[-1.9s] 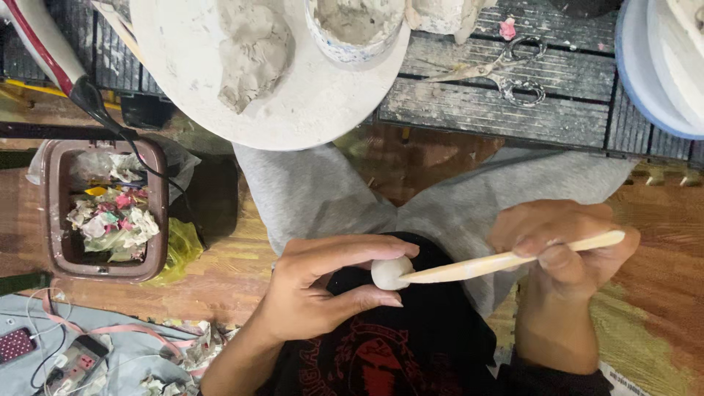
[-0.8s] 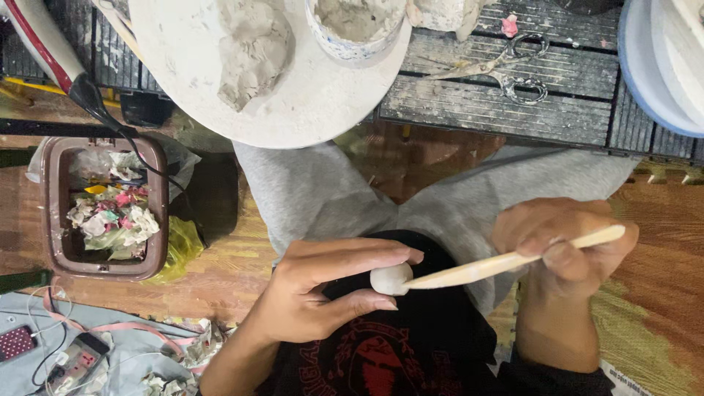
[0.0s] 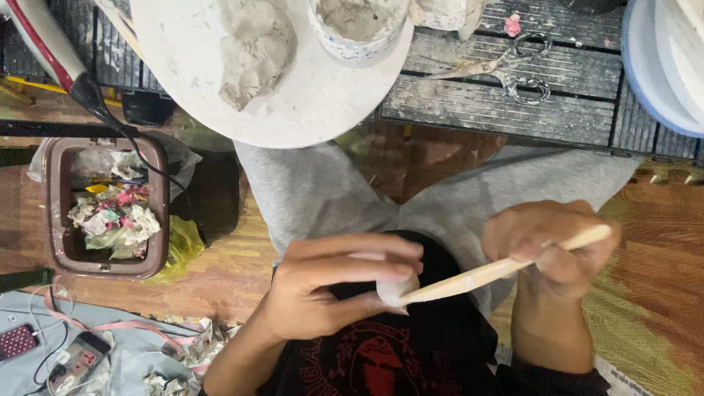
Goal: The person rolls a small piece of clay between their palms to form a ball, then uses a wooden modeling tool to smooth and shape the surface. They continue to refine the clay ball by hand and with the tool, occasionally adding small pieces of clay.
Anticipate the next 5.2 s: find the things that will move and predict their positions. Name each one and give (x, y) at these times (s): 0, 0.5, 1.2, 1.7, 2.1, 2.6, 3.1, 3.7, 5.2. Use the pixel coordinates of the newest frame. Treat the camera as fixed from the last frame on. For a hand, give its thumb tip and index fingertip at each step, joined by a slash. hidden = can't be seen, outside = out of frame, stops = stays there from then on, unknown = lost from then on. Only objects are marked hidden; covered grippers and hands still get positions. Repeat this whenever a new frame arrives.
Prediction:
small gray clay ball: (396, 289) (384, 254) (376, 217) (400, 222) (417, 236) (409, 247) (405, 246) (407, 252) (433, 255)
wooden modeling knife: (506, 267) (519, 208) (497, 73) stops
left hand: (394, 305)/(406, 271) (402, 284)/(393, 231) (355, 211)/(392, 194) (385, 226)/(402, 198) (368, 252)/(384, 191) (392, 241)/(413, 222) (392, 248)/(416, 226) (386, 237)/(414, 237) (395, 298)/(388, 189)
right hand: (550, 256)/(533, 252) (566, 207)/(551, 192) (508, 96)/(507, 84) (395, 255)/(415, 199) (404, 260)/(420, 219) (393, 270)/(403, 232) (389, 268)/(398, 232) (386, 269)/(397, 233) (516, 273)/(480, 157)

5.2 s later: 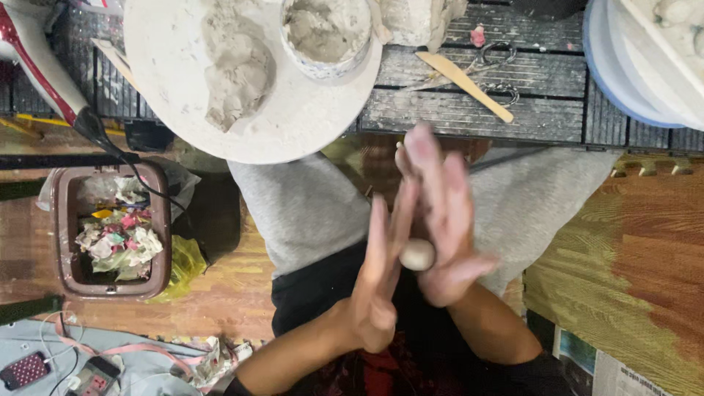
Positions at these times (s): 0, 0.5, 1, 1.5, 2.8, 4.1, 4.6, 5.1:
small gray clay ball: (416, 255) (405, 251) (398, 251) (391, 265) (395, 262) (436, 270) (443, 227) (430, 231)
left hand: (381, 298)/(371, 196) (336, 282)/(366, 158) (326, 266)/(368, 149) (337, 230)/(386, 145) (389, 239)/(411, 225) (430, 284)/(440, 245) (441, 243)/(434, 203) (422, 256)/(421, 208)
right hand: (495, 268)/(454, 159) (452, 340)/(467, 218) (413, 371)/(445, 225) (406, 383)/(412, 221) (386, 288)/(389, 239) (413, 299)/(448, 273) (421, 247)/(454, 197) (415, 245)/(494, 212)

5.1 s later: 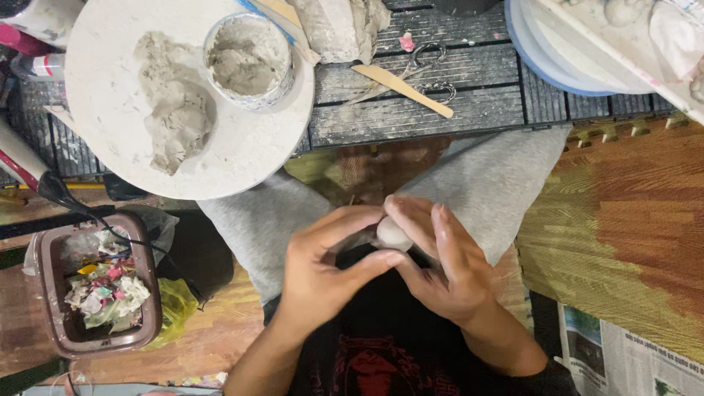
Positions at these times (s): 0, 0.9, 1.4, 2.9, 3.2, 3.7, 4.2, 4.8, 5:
small gray clay ball: (394, 233) (395, 251) (390, 230) (393, 295) (401, 299) (397, 313) (392, 290) (358, 261) (368, 256)
left hand: (392, 259)/(384, 212) (386, 241)/(392, 228) (376, 242)/(383, 209) (371, 312)/(383, 249) (374, 293)/(392, 275) (364, 295)/(398, 292) (354, 275)/(393, 262) (334, 255)/(384, 245) (347, 245)/(380, 229)
right hand: (386, 249)/(440, 207) (377, 272)/(400, 215) (362, 266)/(409, 220) (393, 349)/(397, 261) (384, 349)/(387, 283) (383, 364)/(381, 295) (372, 317)/(383, 272) (428, 106)/(443, 75) (421, 111)/(427, 91)

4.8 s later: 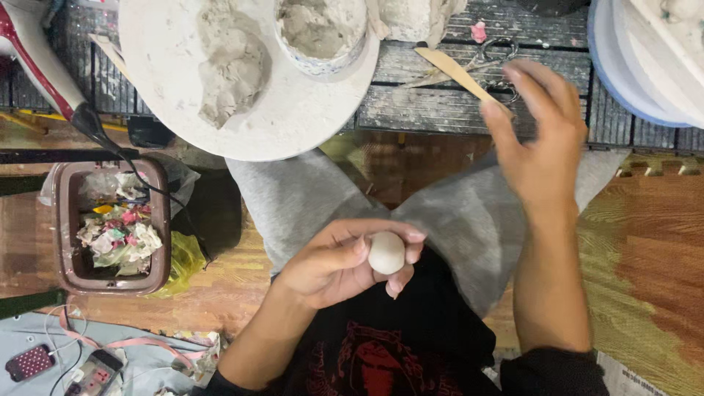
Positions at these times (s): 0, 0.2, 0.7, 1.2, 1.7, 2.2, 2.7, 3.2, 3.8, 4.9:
small gray clay ball: (386, 252) (394, 249) (377, 225) (389, 242) (392, 257) (393, 261) (394, 256) (394, 256) (396, 256) (389, 263)
wooden modeling knife: (464, 80) (464, 80) (498, 91) (482, 256) (483, 267) (490, 261) (485, 270) (491, 242) (473, 272) (492, 257)
left hand: (363, 241)/(414, 240) (377, 233)/(410, 223) (398, 255)/(391, 204) (401, 265)/(395, 216) (405, 286)/(404, 231) (402, 284)/(402, 234) (394, 280)/(403, 231) (402, 273)/(403, 232) (409, 290)/(406, 234) (405, 290)/(403, 236)
right hand: (483, 105)/(507, 74) (468, 109)/(480, 90) (517, 107)/(518, 101) (522, 257)/(524, 246) (528, 257)/(527, 251) (537, 258)/(536, 249) (532, 263)/(529, 255) (535, 251)/(535, 242) (500, 270)/(514, 248) (527, 243)/(525, 242)

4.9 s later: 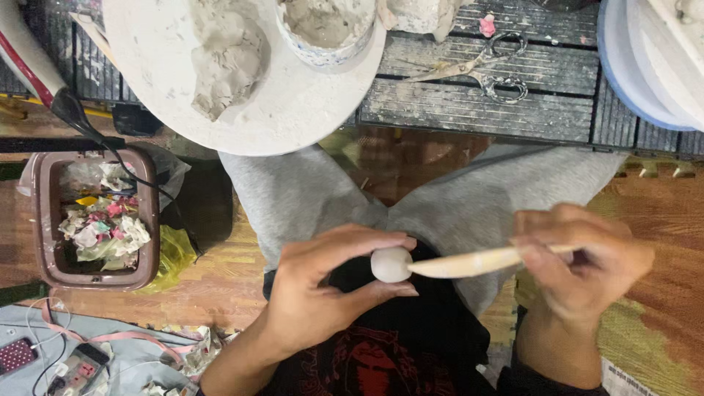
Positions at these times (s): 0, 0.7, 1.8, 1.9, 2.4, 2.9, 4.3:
small gray clay ball: (391, 264) (391, 262) (390, 266) (389, 268) (389, 270) (385, 263) (375, 231)
wooden modeling knife: (495, 260) (479, 276) (474, 270) (472, 272) (473, 272) (486, 239) (478, 240)
left hand: (406, 292)/(405, 237) (402, 294)/(399, 239) (398, 296)/(398, 241) (397, 294)/(398, 242) (400, 302)/(400, 245) (396, 297)/(395, 235) (354, 231)/(378, 202)
right hand: (528, 245)/(526, 244) (511, 272)/(516, 261) (507, 258)/(503, 251) (505, 261)/(505, 253) (509, 258)/(509, 253) (519, 233)/(517, 234) (517, 242)/(516, 237)

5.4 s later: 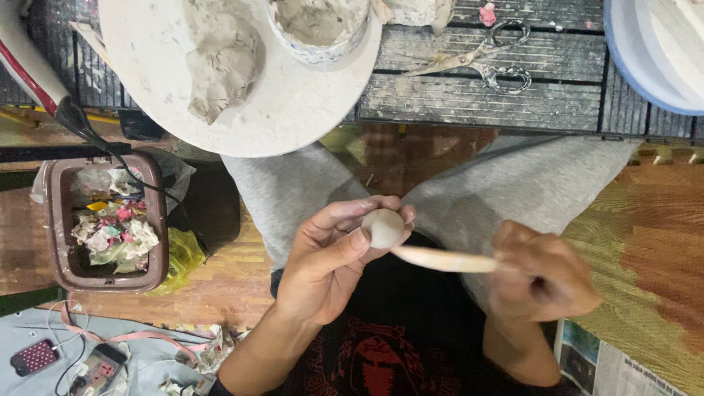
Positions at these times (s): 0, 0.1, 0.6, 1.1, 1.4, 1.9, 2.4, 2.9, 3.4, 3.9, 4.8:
small gray clay ball: (383, 228) (383, 231) (374, 211) (378, 210) (399, 227) (404, 261) (404, 274) (401, 265) (403, 284) (406, 285) (424, 286)
wooden modeling knife: (468, 263) (457, 256) (507, 106) (456, 73) stops
left hand: (360, 236)/(369, 206) (360, 237)/(367, 209) (349, 204)/(373, 185) (343, 183)/(392, 191) (365, 206)/(406, 209) (389, 264)/(404, 230) (381, 260)/(412, 244) (413, 300)/(407, 245) (401, 297)/(405, 259) (404, 299)/(400, 278) (395, 277)/(383, 208)
right hand: (507, 256)/(510, 243) (501, 250)/(506, 243) (533, 133)/(522, 129) (442, 139)/(462, 99) (381, 248)/(408, 201) (402, 300)/(407, 246) (416, 310)/(413, 266) (390, 275)/(417, 238) (397, 294)/(416, 263) (415, 320)/(448, 247) (419, 325)/(430, 265)

